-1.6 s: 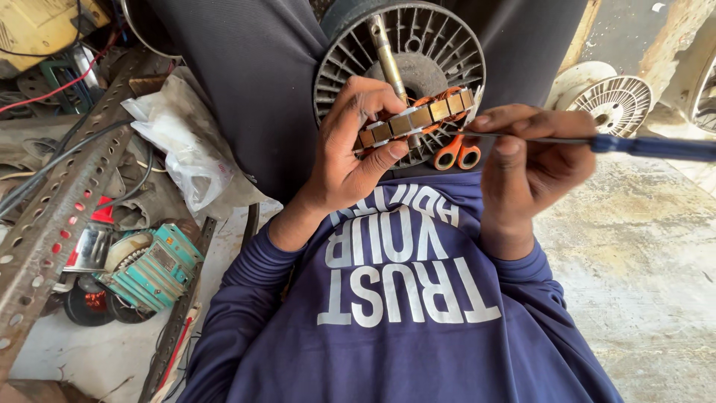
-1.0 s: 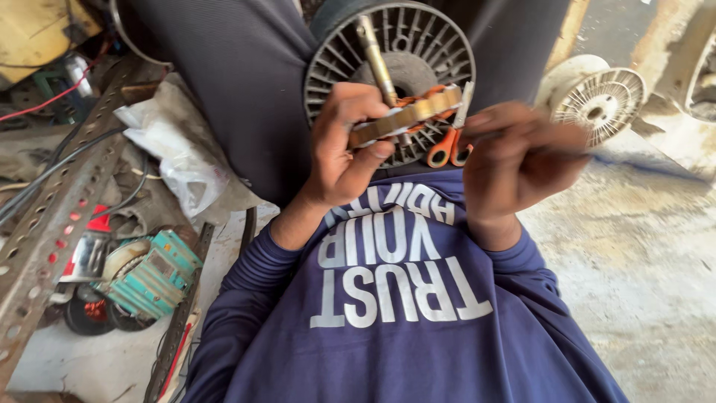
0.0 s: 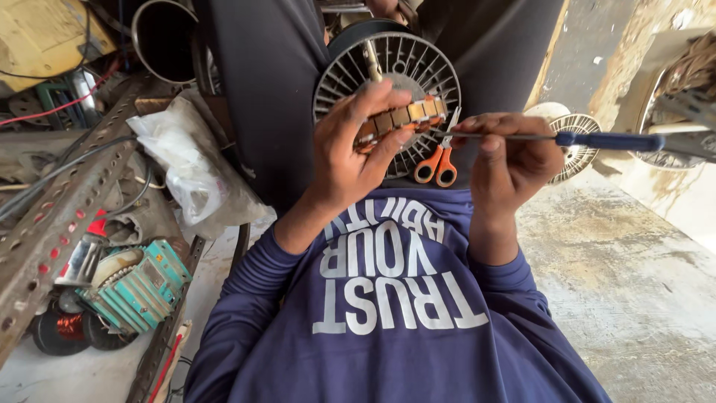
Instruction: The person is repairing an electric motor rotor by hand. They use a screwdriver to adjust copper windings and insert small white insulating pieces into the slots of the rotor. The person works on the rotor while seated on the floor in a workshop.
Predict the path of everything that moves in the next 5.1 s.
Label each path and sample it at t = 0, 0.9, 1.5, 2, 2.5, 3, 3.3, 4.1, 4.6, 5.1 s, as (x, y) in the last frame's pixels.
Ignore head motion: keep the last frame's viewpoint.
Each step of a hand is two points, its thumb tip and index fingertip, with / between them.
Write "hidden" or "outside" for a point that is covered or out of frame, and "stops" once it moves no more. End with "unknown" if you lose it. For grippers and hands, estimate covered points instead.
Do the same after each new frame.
copper-wound motor rotor: (401, 119) (395, 122) (405, 127) (381, 113) (383, 77) stops
blue-handled screwdriver: (556, 139) (515, 108) (520, 113) (477, 77) (434, 89) stops
left hand: (410, 133)/(385, 82) (395, 127)/(362, 72) (398, 147)/(386, 82) (378, 131)/(341, 75) (191, 168)/(192, 165) (196, 171)/(192, 175) (190, 170)/(189, 170) (169, 167)/(169, 175) (169, 178)/(166, 182) (159, 174)/(150, 178)
right hand: (491, 139)/(496, 127) (485, 142)/(487, 136) (477, 146)/(488, 137) (446, 115)/(457, 124) (440, 120)/(449, 125) (468, 122)/(476, 125) (461, 127)/(472, 127) (466, 117)/(476, 117) (463, 99)/(469, 101) (465, 101)/(469, 102)

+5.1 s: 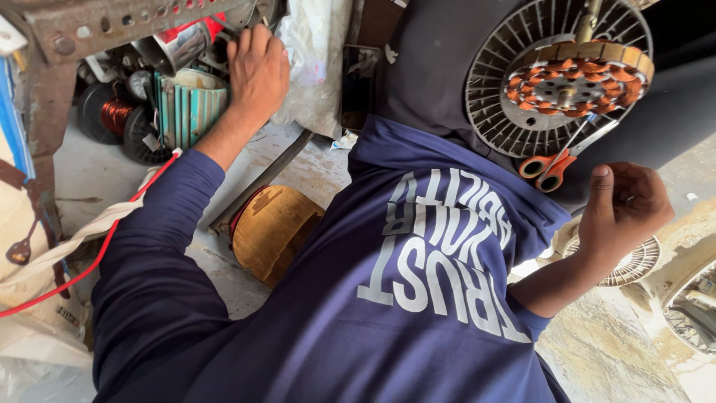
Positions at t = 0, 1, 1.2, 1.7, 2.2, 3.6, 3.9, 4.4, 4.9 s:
small white insulating piece: hidden hidden (449, 142) (566, 198) (579, 210) (581, 221) (582, 221) (574, 224) (572, 220)
left hand: (286, 57)/(278, 55) (334, 47)/(310, 64) (473, 116)/(440, 130) (586, 209)/(562, 197) (582, 205)/(570, 204) (588, 212)/(586, 213) (585, 227)/(585, 213) (585, 222)/(576, 223) (585, 227)/(577, 219)
right hand: (603, 172)/(604, 175) (596, 166)/(595, 172) (495, 184)/(504, 175) (580, 204)/(591, 201) (594, 209)/(598, 208) (570, 219)/(584, 216) (577, 221)/(599, 211) (583, 234)/(579, 219) (581, 220)/(573, 214)

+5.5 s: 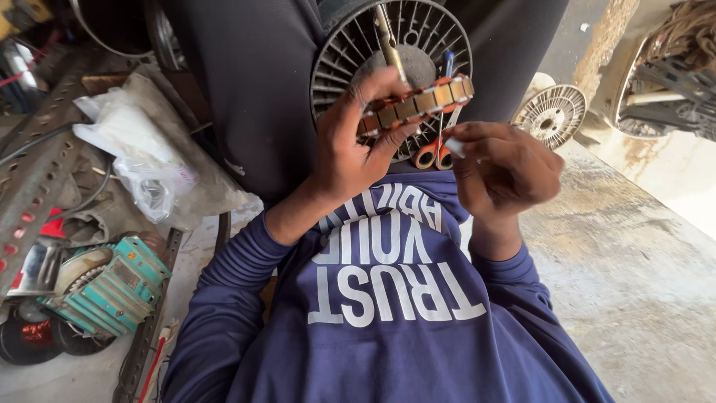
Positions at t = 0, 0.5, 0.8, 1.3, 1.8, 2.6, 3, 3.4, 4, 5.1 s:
copper-wound motor rotor: (414, 109) (408, 108) (406, 108) (407, 116) (407, 113) (398, 117) (396, 116) (394, 115) (388, 115) (414, 121)
small white insulating piece: (454, 146) (433, 130) (432, 129) (425, 131) (420, 128) (401, 143) hidden hidden hidden hidden
left hand: (420, 121)/(397, 66) (403, 142)/(406, 86) (395, 134)/(402, 83) (403, 136)/(399, 108) (406, 131)/(399, 104) (400, 151)/(389, 117) (389, 140)/(387, 119) (397, 135)/(392, 124) (395, 137)/(396, 128) (434, 183)/(410, 111)
right hand: (458, 139)/(469, 146) (432, 125)/(442, 131) (432, 130)/(440, 131) (425, 128)/(435, 130) (424, 125)/(428, 126) (421, 142)/(448, 125) (413, 153)/(448, 134) (414, 146)/(434, 126) (400, 132)/(406, 116) (515, 129)/(502, 90)

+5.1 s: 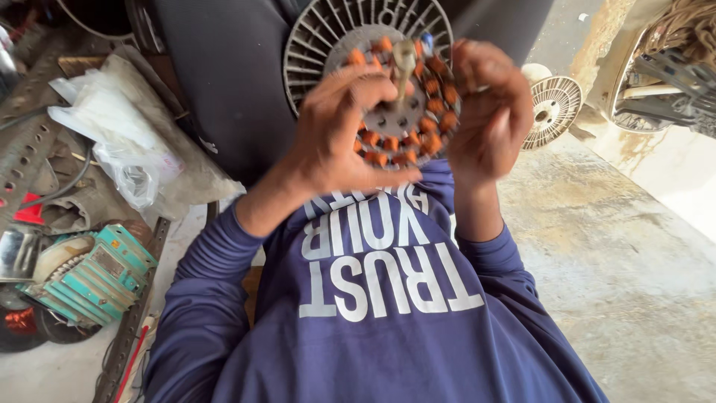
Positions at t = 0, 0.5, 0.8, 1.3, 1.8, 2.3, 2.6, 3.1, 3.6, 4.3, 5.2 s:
copper-wound motor rotor: (397, 106) (400, 59) (399, 61) (399, 54) (400, 57) (401, 56) (395, 58) (395, 58) (402, 53) (401, 61) (410, 54)
blue-handled screwdriver: (427, 44) (427, 44) (450, 69) (522, 69) (518, 64) (528, 85) (524, 87) (522, 83) (497, 70) (473, 54) (472, 49)
left hand: (417, 172)/(392, 96) (403, 130)/(396, 106) (410, 116)/(390, 111) (415, 130)/(395, 106) (417, 113)/(412, 107) (417, 113)/(412, 97) (414, 109)/(414, 108) (400, 110)/(396, 101) (405, 92)/(398, 83) (394, 97)/(390, 95) (419, 101)/(413, 88)
right hand: (501, 117)/(490, 75) (431, 137)/(461, 98) (451, 129)/(461, 106) (504, 135)/(510, 110) (487, 123)/(500, 100) (474, 117)/(494, 103) (468, 115)/(488, 103) (467, 110)/(489, 99) (459, 117)/(468, 98) (463, 101)/(472, 89) (484, 94)/(492, 94)

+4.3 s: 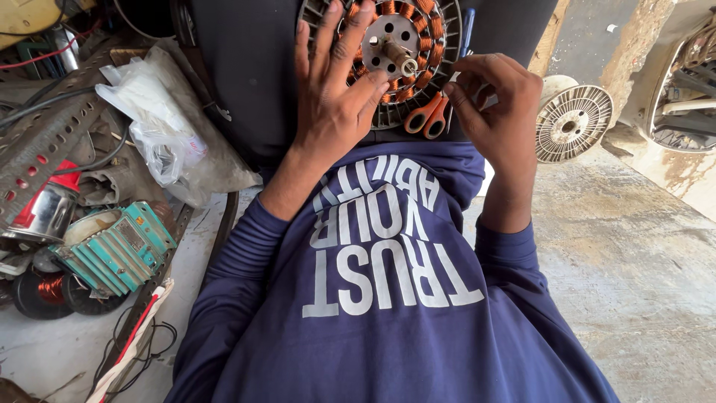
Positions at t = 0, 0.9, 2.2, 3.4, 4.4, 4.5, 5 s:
copper-wound motor rotor: (389, 46) (397, 39) (406, 44) (400, 40) (392, 32) (393, 31) (386, 30)
left hand: (383, 81)/(380, 80) (408, 85)/(402, 72) (408, 49)/(409, 42) (423, 63)/(423, 39) (386, 89)/(383, 78) (389, 85)/(386, 81) (367, 82)/(368, 66)
right hand: (449, 83)/(456, 69) (465, 71)/(471, 70) (505, 80)/(512, 82) (453, 76)/(464, 64) (432, 71)/(441, 71) (457, 73)/(461, 74) (407, 75)/(416, 64)

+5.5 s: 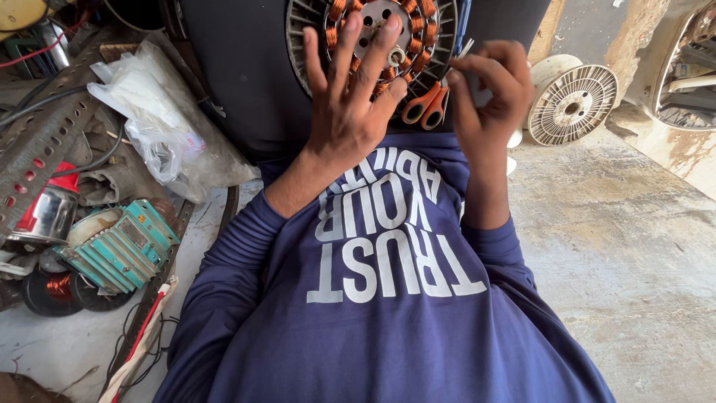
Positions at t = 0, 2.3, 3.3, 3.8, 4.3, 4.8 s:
copper-wound motor rotor: (381, 39) (389, 22) (385, 29) (382, 35) (387, 33) (398, 43)
left hand: (399, 80)/(394, 86) outside (375, 87)/(371, 76) (382, 84)/(381, 78) (328, 39)/(319, 15) (394, 13)/outside
right hand: (447, 69)/(454, 62) (463, 55)/(463, 46) (430, 81)/(431, 74) (408, 83)/(399, 66) (478, 61)/(481, 54) (449, 13)/(446, 1)

